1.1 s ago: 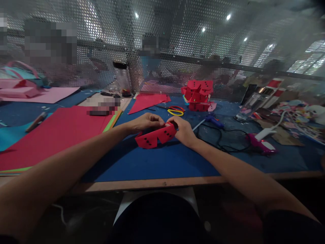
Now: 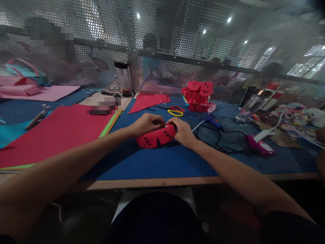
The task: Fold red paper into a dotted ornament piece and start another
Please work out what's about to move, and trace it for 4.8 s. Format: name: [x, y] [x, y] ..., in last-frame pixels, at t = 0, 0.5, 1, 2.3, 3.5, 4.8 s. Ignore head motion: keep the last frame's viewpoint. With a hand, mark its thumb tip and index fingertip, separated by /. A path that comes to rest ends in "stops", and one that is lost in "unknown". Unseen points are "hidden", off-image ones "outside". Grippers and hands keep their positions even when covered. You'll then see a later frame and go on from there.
left hand: [163, 126]/[164, 127] [161, 128]/[163, 128] [162, 127]/[163, 129] [165, 127]/[164, 128] [149, 121]/[144, 124] [148, 127]/[147, 127]
right hand: [169, 129]/[167, 126] [167, 128]/[166, 127] [166, 127]/[166, 127] [166, 127]/[166, 126] [168, 124]/[167, 124] [172, 119]/[171, 126]

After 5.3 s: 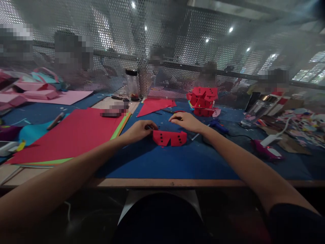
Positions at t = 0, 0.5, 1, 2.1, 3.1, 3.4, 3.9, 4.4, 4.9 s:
red folded paper ornament with black dots: [170, 138] [171, 139] [169, 141] [165, 143] [163, 143] [162, 143] stops
left hand: [152, 132]/[157, 130] [153, 132]/[159, 131] [158, 127]/[159, 129] [157, 130]/[154, 133] stops
right hand: [172, 121]/[169, 122] [164, 131]/[157, 132] [162, 129]/[161, 129] [159, 131]/[157, 132] [157, 130]/[157, 130] [157, 130]/[157, 130] [156, 127]/[157, 130] [157, 130]/[156, 130] [156, 126]/[157, 128]

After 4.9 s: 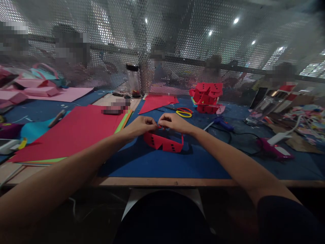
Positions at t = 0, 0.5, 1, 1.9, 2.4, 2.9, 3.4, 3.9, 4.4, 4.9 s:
left hand: [159, 128]/[156, 129] [160, 129]/[157, 131] [160, 130]/[158, 131] [157, 125]/[154, 130] [157, 127]/[155, 130] [157, 127]/[155, 130] [157, 127]/[156, 130] [159, 126]/[154, 130] [160, 126]/[157, 127] [154, 121]/[153, 122]
right hand: [159, 123]/[159, 125] [158, 128]/[159, 126] [159, 129]/[159, 127] [160, 126]/[160, 128] [159, 124]/[160, 127] [160, 126]/[161, 127] [159, 126]/[159, 126] [160, 125]/[161, 127] [160, 124]/[158, 125] [180, 126]/[178, 129]

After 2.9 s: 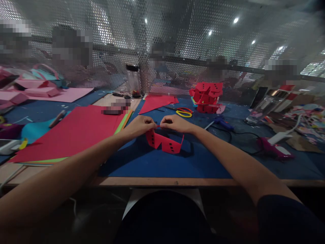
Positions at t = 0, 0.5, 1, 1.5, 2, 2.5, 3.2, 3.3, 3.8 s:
red folded paper ornament with black dots: [162, 142] [163, 142] [165, 143] [167, 143] [164, 141] [164, 141] [164, 142] [163, 141] [168, 126]
left hand: [157, 126]/[155, 130] [157, 127]/[156, 130] [160, 126]/[154, 130] [160, 126]/[157, 127] [154, 121]/[153, 122] [153, 122]/[156, 123] [151, 121]/[154, 122] [151, 121]/[154, 121] [150, 117]/[151, 119]
right hand: [160, 126]/[161, 127] [159, 126]/[159, 126] [160, 125]/[161, 127] [160, 124]/[159, 125] [180, 125]/[178, 129] [178, 139]/[178, 141] [178, 140]/[179, 141] [178, 140]/[179, 141] [184, 126]/[185, 128]

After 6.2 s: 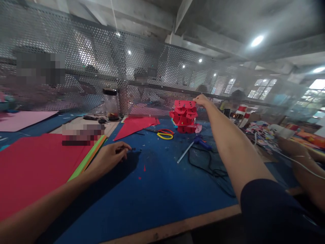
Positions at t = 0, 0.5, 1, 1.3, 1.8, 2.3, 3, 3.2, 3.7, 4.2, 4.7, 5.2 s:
red paper triangle: [134, 125] [134, 125] [134, 125] [134, 125] [134, 125] [134, 125] [134, 125] [134, 125] [134, 125] [138, 124] [125, 114] [140, 180]
left hand: [129, 149]/[130, 150] [130, 149]/[131, 150] [124, 146]/[127, 146] [121, 145]/[124, 144] [130, 137]/[128, 131] unknown
right hand: [191, 101]/[194, 99] [192, 103]/[194, 100] [192, 95]/[189, 97] [161, 148]/[159, 149] [162, 154]/[160, 156] [161, 155]/[159, 157] [160, 156]/[159, 157] [160, 156]/[159, 157] [160, 157]/[159, 158] [160, 157]/[159, 158] [162, 151]/[161, 153] [182, 148]/[179, 142]

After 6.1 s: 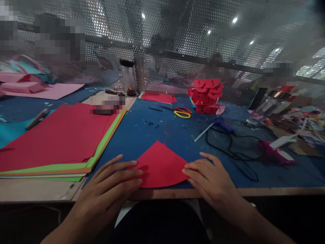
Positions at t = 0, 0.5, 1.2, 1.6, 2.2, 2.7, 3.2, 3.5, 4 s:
red paper triangle: [160, 167] [161, 156] [163, 162] [163, 162] [164, 161] [164, 160] [166, 160] stops
left hand: [127, 187]/[148, 179] [140, 176]/[148, 172] [138, 177]/[147, 176] [140, 180]/[148, 177] [149, 180]/[155, 179] [149, 179]/[153, 178] [151, 179]/[157, 176] [154, 178]/[157, 176] [155, 177]/[156, 176]
right hand: [191, 177]/[181, 175] [192, 180]/[185, 177] [183, 179]/[178, 180] [182, 178]/[179, 182] [181, 178]/[179, 181] [174, 179]/[172, 182] [170, 179]/[169, 182] stops

